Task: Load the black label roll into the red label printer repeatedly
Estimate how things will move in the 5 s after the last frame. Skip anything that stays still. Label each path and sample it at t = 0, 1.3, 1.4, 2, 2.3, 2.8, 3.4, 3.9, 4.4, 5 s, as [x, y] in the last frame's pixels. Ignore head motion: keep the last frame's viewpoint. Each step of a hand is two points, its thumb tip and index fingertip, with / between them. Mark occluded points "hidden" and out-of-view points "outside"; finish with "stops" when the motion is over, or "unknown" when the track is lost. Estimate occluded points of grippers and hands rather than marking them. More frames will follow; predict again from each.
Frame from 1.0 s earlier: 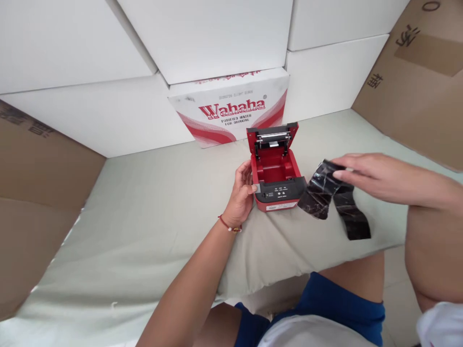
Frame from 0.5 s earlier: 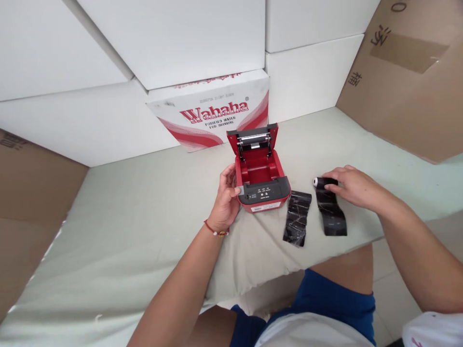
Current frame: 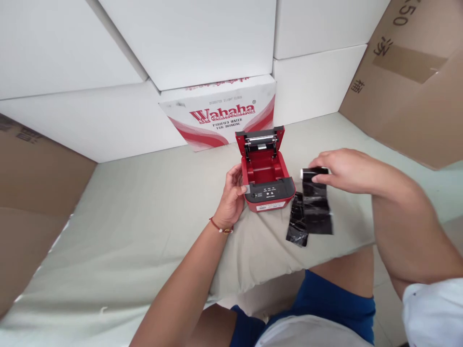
left hand: [246, 186]/[242, 166] [246, 186]/[242, 168] [244, 185]/[241, 170] [258, 207]/[266, 202] [258, 208]/[268, 204] [257, 207]/[265, 205] [255, 208]/[262, 205] [239, 190]/[235, 178] [248, 186]/[231, 157] [247, 187]/[242, 168]

